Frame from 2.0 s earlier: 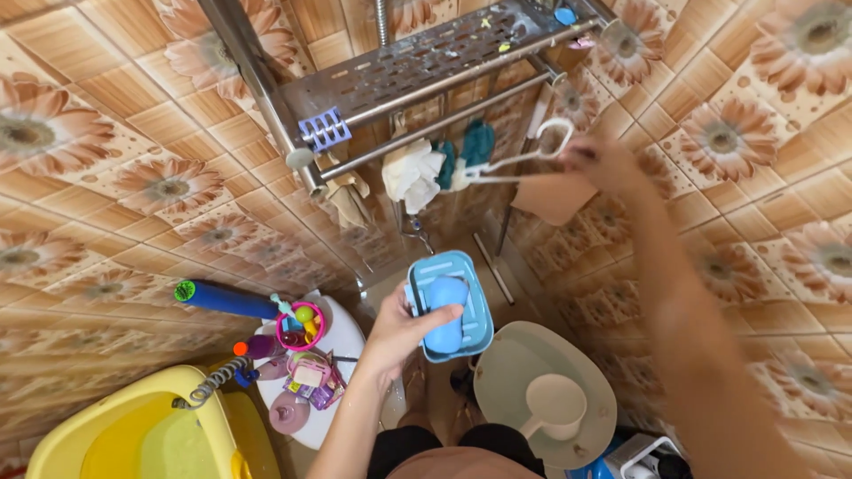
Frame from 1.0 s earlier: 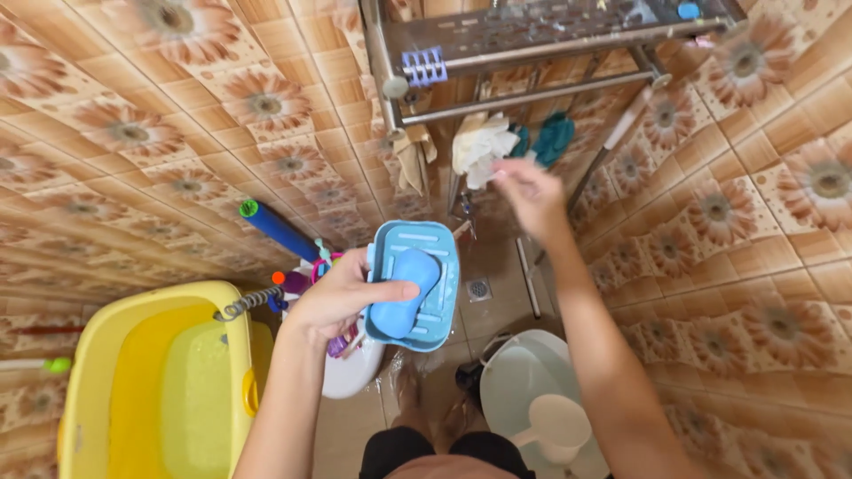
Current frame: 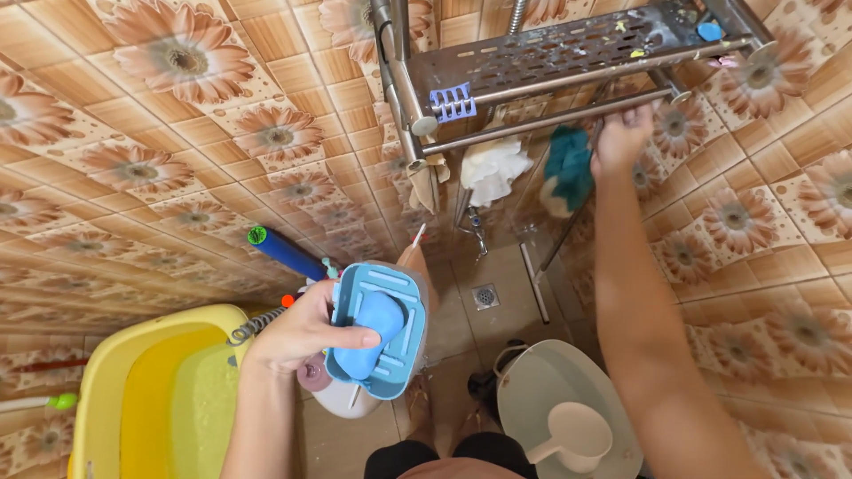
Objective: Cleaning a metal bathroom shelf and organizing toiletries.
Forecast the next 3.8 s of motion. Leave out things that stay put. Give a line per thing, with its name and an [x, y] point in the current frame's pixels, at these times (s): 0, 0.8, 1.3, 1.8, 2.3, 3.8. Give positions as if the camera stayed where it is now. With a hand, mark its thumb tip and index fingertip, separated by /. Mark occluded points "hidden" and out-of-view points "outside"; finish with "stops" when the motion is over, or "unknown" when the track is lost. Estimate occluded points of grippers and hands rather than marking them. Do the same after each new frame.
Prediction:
blue soap dish with blue soap: [378, 329] [376, 331] [374, 329] [364, 320] [327, 339] [292, 336]
white hanger with pink cloth: [417, 266] [408, 266] [410, 267] [398, 260] [368, 283] [355, 303]
teal bath pouf: [567, 169] [554, 172] [553, 170] [487, 260] [421, 303] [396, 368]
left hand: [373, 343]/[387, 311] [371, 350]/[388, 305] [368, 346]/[384, 304] [358, 336]/[377, 293] [319, 356]/[343, 309] [265, 356]/[304, 288]
right hand: [609, 99]/[621, 87] [618, 109]/[617, 104] [590, 102]/[594, 94] [524, 198]/[524, 201] [457, 238]/[455, 239] [441, 293]/[429, 267]

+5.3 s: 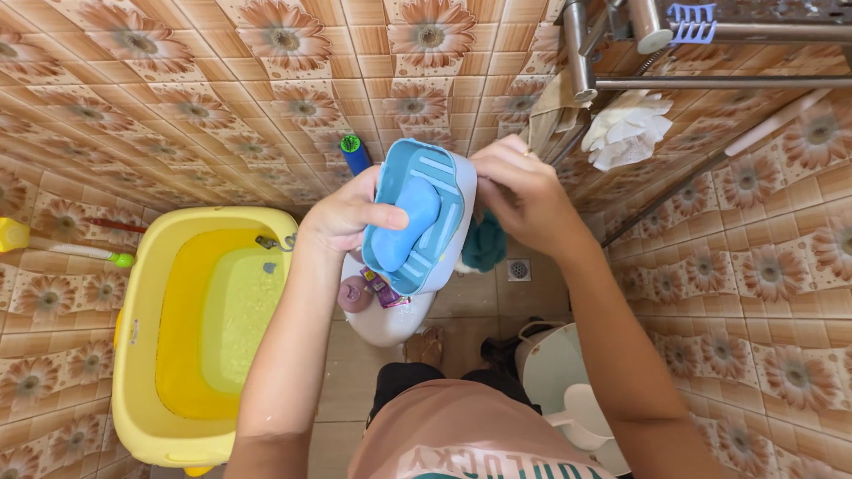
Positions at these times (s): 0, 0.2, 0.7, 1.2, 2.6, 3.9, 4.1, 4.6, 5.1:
blue soap dish with blue soap: [419, 217] [424, 216] [441, 219] [443, 236] [402, 236] [413, 240] [400, 224] [344, 284] [356, 320]
white hanger with pink cloth: hidden hidden hidden [488, 176] [467, 193] [495, 249] [494, 245] [444, 197] [433, 230]
teal bath pouf: [483, 242] [490, 233] [493, 231] hidden [464, 239] [455, 302] [447, 294] [435, 281] [429, 274]
white bath pouf: [626, 130] [626, 130] [626, 130] [604, 143] [546, 234] [453, 288] [452, 276] [443, 242] [451, 252]
left hand: [400, 221]/[432, 184] [411, 223]/[436, 191] [425, 230]/[448, 196] [423, 245]/[446, 211] [378, 246]/[435, 202] [417, 246]/[445, 201] [416, 217]/[434, 181] [350, 284]/[339, 275] [356, 319]/[347, 320]
right hand: [477, 183]/[469, 171] [485, 182]/[475, 173] [490, 173]/[487, 159] [640, 82]/[648, 74] [571, 179]/[574, 167] [467, 199]/[457, 179] [478, 188]/[473, 176] [494, 212]/[491, 200] [499, 236]/[500, 232]

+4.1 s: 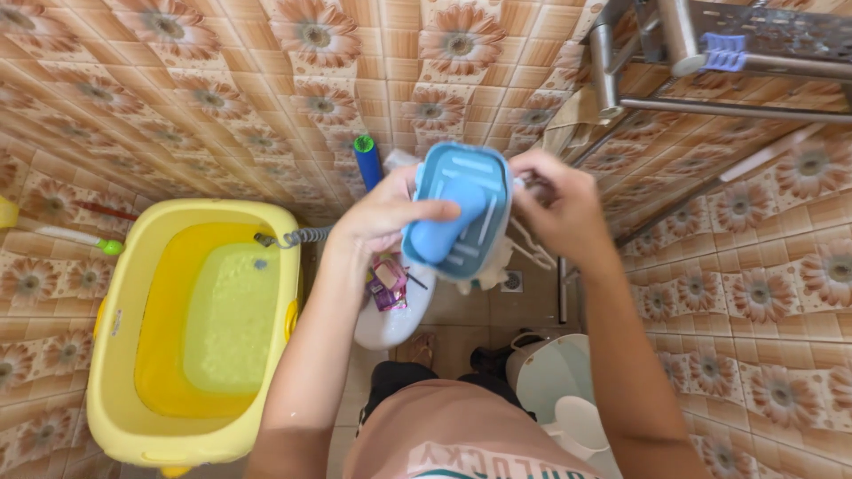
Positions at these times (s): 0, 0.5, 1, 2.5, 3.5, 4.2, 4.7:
blue soap dish with blue soap: [457, 212] [361, 276] [359, 318] [418, 372] stops
white hanger with pink cloth: [524, 245] [469, 198] [447, 231] [484, 252] [447, 228] [139, 153] [272, 136]
teal bath pouf: [473, 289] [452, 279] [440, 274] hidden [559, 308] hidden hidden
white bath pouf: [490, 269] [463, 239] [459, 252] [526, 281] [589, 302] [315, 185] [411, 179]
left hand: [454, 211]/[471, 178] [363, 278]/[352, 268] [358, 316]/[349, 316] [522, 262]/[523, 254] [542, 186]/[537, 169] outside outside
right hand: [513, 189]/[509, 177] [519, 215]/[517, 203] [514, 241]/[515, 237] [541, 266]/[539, 258] [558, 201]/[569, 179] outside [501, 123]/[501, 103]

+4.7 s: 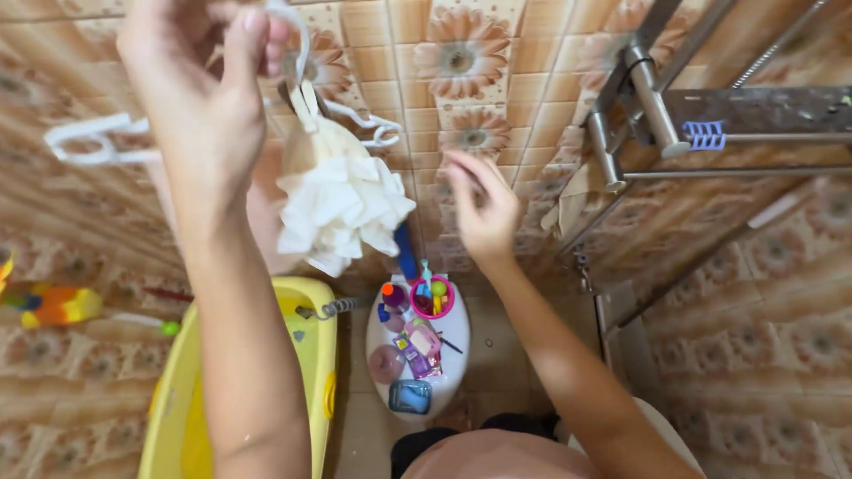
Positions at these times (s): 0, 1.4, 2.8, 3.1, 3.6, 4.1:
white hanger with pink cloth: [253, 186] [394, 250] [415, 295] [436, 234] [430, 256] [402, 242]
white bath pouf: [341, 206] [444, 247] [478, 251] [500, 240] [481, 240] [490, 226]
beige cloth: [572, 202] [544, 245] [434, 306] [431, 282] [428, 298] hidden
left hand: [249, 1]/outside [433, 172]/[436, 157] [437, 246]/[424, 215] [416, 250]/[402, 245] [434, 265]/[422, 259] [441, 259]/[439, 233]
right hand: [457, 171]/[456, 155] [550, 239]/[550, 226] [432, 256]/[425, 245] [448, 240]/[450, 239] [441, 246]/[437, 267] [465, 228]/[457, 248]

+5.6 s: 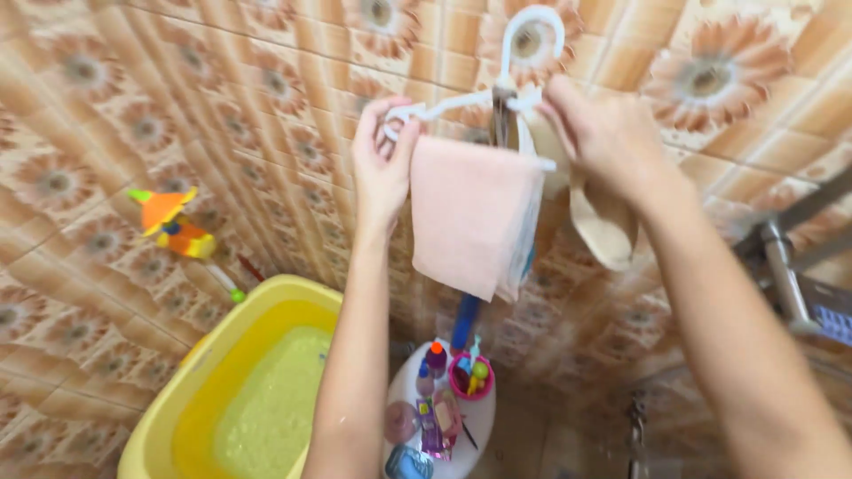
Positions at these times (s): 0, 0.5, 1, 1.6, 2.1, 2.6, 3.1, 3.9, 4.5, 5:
white hanger with pink cloth: [473, 200] [413, 48] [410, 38] hidden hidden hidden hidden hidden hidden hidden
beige cloth: [599, 213] [525, 110] [466, 29] hidden hidden hidden hidden hidden hidden hidden
purple plastic clip: [833, 319] [833, 319] [833, 319] [833, 319] outside outside hidden hidden outside outside
left hand: [419, 129]/[410, 109] outside outside outside outside outside outside outside outside outside

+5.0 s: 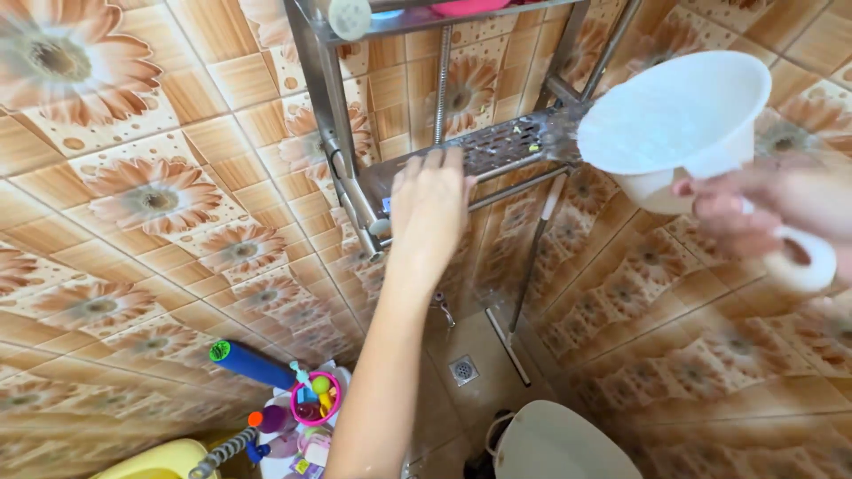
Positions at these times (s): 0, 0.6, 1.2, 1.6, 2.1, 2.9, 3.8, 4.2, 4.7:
white plastic water dipper: [676, 126] [618, 88] [667, 120] [664, 125] [643, 272] outside stops
small dark-handled brush: [326, 446] [326, 446] [326, 446] [326, 446] [326, 446] [326, 446] [297, 444] [314, 437] [318, 454]
pink soap dish with pale soap: [318, 452] [318, 452] [318, 452] [318, 452] [318, 452] [318, 452] [246, 467] [249, 458] [250, 455]
left hand: [476, 182]/[458, 159] [351, 212]/[347, 191] [388, 250]/[382, 228] [440, 286]/[427, 262] [417, 349]/[418, 338] outside outside/[257, 462] [284, 478]/[254, 457] [289, 460]/[243, 463]
right hand: [700, 192]/[672, 198] [654, 121]/[640, 144] [710, 139]/[691, 157] [697, 155]/[686, 151] [602, 371]/[599, 367] outside [328, 451]/[320, 438] [351, 446]/[349, 438] [352, 469]/[352, 456]

